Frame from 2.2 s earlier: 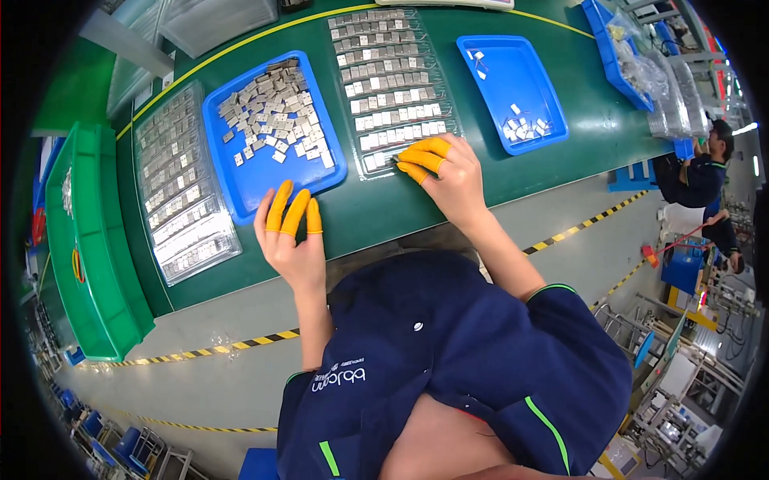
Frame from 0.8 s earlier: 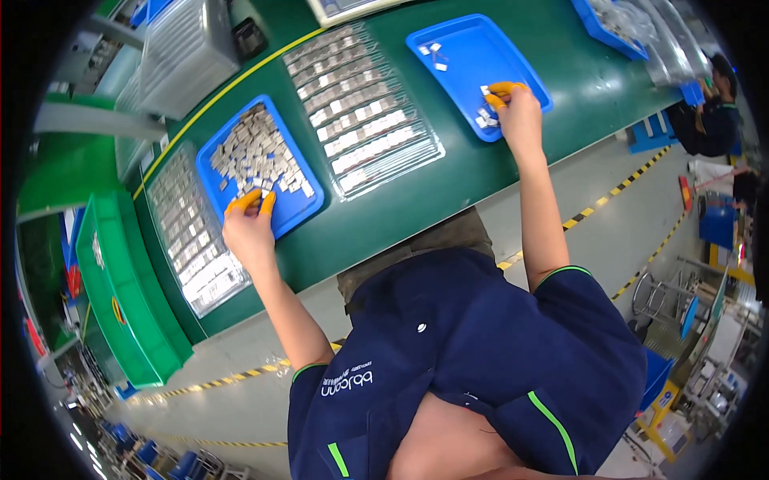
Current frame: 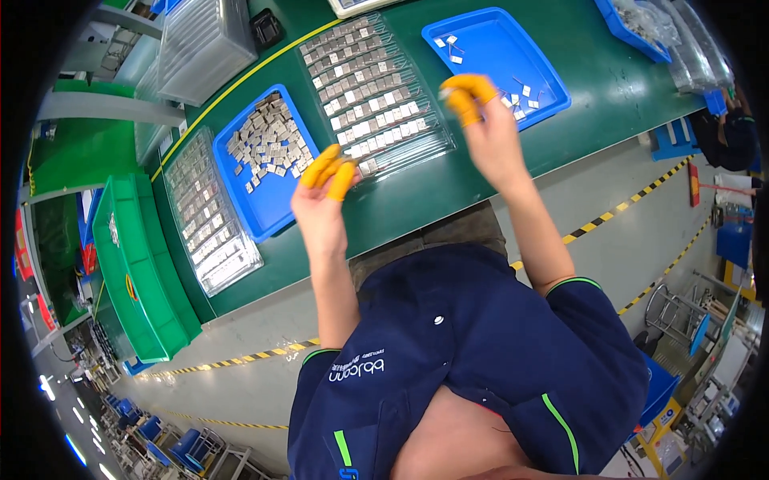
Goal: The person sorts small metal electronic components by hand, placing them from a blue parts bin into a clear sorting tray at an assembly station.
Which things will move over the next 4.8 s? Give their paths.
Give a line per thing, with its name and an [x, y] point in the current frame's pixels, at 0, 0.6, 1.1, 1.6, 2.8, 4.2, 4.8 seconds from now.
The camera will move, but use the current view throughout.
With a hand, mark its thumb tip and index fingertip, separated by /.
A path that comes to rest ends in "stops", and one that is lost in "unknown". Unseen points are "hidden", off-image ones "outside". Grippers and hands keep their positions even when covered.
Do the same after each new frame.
small metal shell: [345, 156] [385, 176] [416, 216] [384, 163] stops
white wired insert: [445, 94] [393, 173] [421, 215] hidden hidden hidden hidden
small metal shell: hidden hidden hidden hidden [260, 181] [366, 158] [370, 164]
white wired insert: [457, 59] [457, 59] [457, 59] [457, 59] [478, 50] [376, 154] [372, 159]
left hand: [345, 169]/[333, 151] [383, 191]/[376, 174] [407, 225]/[409, 211] [324, 206]/[318, 190] [266, 187]/[250, 184] [368, 169]/[359, 155] [366, 178]/[359, 162]
right hand: [458, 101]/[456, 88] [409, 173]/[405, 160] [422, 222]/[415, 206] [396, 164]/[397, 156] [483, 62]/[484, 49] [393, 151]/[388, 135] [387, 156]/[385, 144]

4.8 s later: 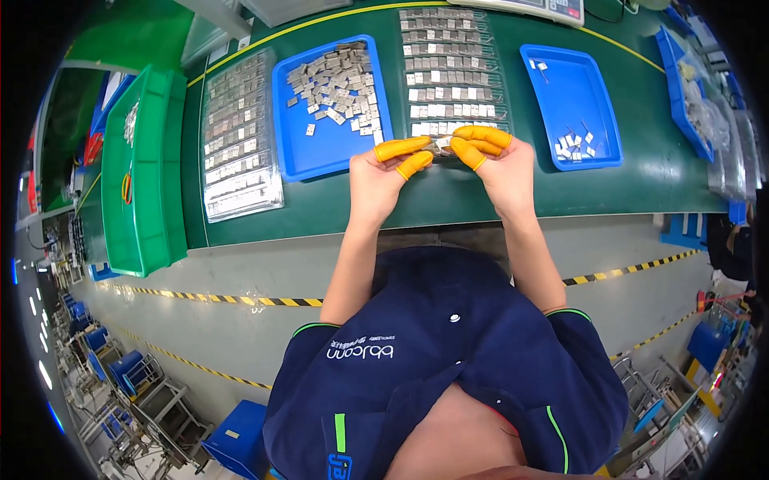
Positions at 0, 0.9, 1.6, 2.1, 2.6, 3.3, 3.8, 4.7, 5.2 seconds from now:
small metal shell: [434, 146] [455, 168] [447, 163] [450, 154] [454, 149] stops
white wired insert: [445, 143] [462, 172] hidden hidden hidden hidden hidden hidden hidden
small metal shell: hidden hidden hidden hidden hidden [325, 113] [312, 114] [435, 142] [451, 187]
white wired insert: [542, 66] [542, 66] [542, 66] [542, 66] [542, 66] [541, 74] [543, 80] [445, 142] [457, 185]
left hand: [425, 158]/[423, 141] [442, 178]/[443, 161] [432, 180]/[433, 158] [438, 186]/[436, 152] [313, 126]/[307, 106] [324, 123]/[313, 117] [315, 121]/[306, 112] [428, 156]/[424, 137] [441, 190]/[441, 175]
right hand: [456, 146]/[457, 134] [471, 183]/[472, 164] [461, 175]/[463, 163] [464, 164]/[464, 154] [550, 75]/[551, 66] [549, 83]/[552, 75] [550, 87]/[549, 75] [463, 149]/[457, 132] [478, 191]/[472, 173]

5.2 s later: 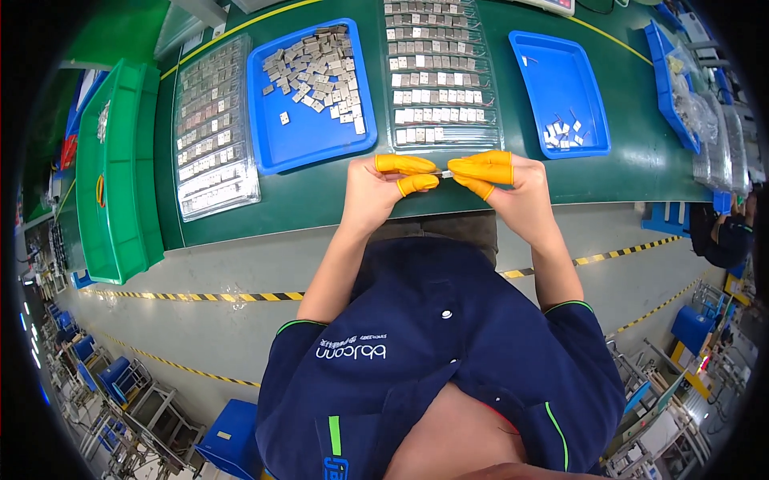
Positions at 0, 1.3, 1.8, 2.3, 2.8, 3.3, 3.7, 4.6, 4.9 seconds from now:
small metal shell: [437, 175] [451, 135] stops
small metal shell: hidden hidden [294, 106] [286, 117] [364, 115] [434, 141] [431, 150] [437, 156] [440, 156]
white wired insert: [524, 61] [524, 61] [527, 61] [565, 64] [537, 107] [499, 135] [496, 148] [469, 161] [469, 159]
left hand: [428, 178]/[428, 163] [321, 147]/[316, 130] [300, 111]/[285, 100] [287, 125]/[280, 113] [353, 125]/[350, 106] [421, 153]/[424, 132] [429, 157]/[423, 137] [431, 161]/[432, 147] [433, 158]/[433, 144]
right hand: [467, 179]/[461, 161] [480, 128]/[482, 116] [532, 66]/[528, 55] [561, 68]/[557, 56] [534, 118]/[532, 106] [479, 145]/[474, 121] [470, 158]/[467, 138] [454, 168]/[452, 157] [456, 164]/[450, 149]

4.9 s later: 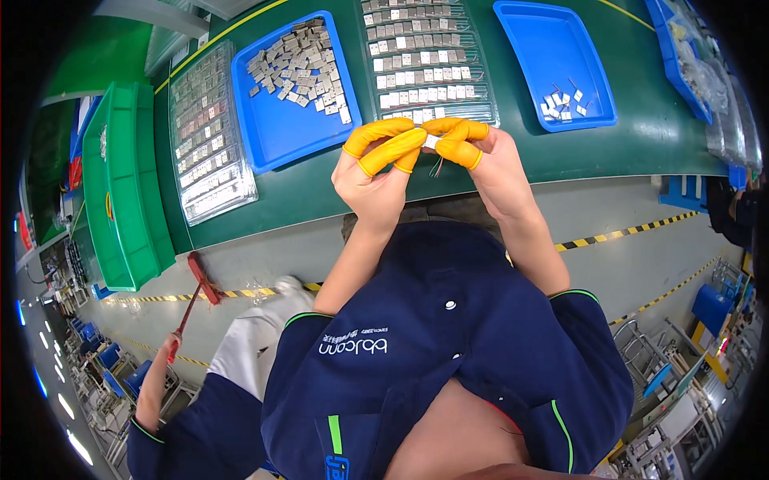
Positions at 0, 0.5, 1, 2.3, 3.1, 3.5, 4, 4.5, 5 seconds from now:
small metal shell: [423, 139] [429, 137] [420, 133] [449, 117] stops
small metal shell: hidden hidden hidden hidden hidden [278, 102] [288, 98] [402, 103] [439, 123]
white wired insert: hidden hidden hidden hidden hidden [552, 94] [573, 74] [456, 108] [453, 121]
left hand: [417, 142]/[413, 128] [424, 147]/[422, 128] [412, 145]/[404, 120] [408, 140]/[408, 119] [266, 131]/[262, 117] [277, 111]/[268, 101] [281, 101]/[279, 94] [402, 114]/[400, 100] [436, 139]/[433, 121]
right hand: [441, 145]/[435, 131] [448, 142]/[443, 129] [440, 146]/[441, 134] [459, 129]/[463, 117] [544, 94]/[550, 81] [561, 99]/[558, 84] [567, 81]/[573, 72] [466, 121]/[468, 99] [465, 129]/[463, 108]

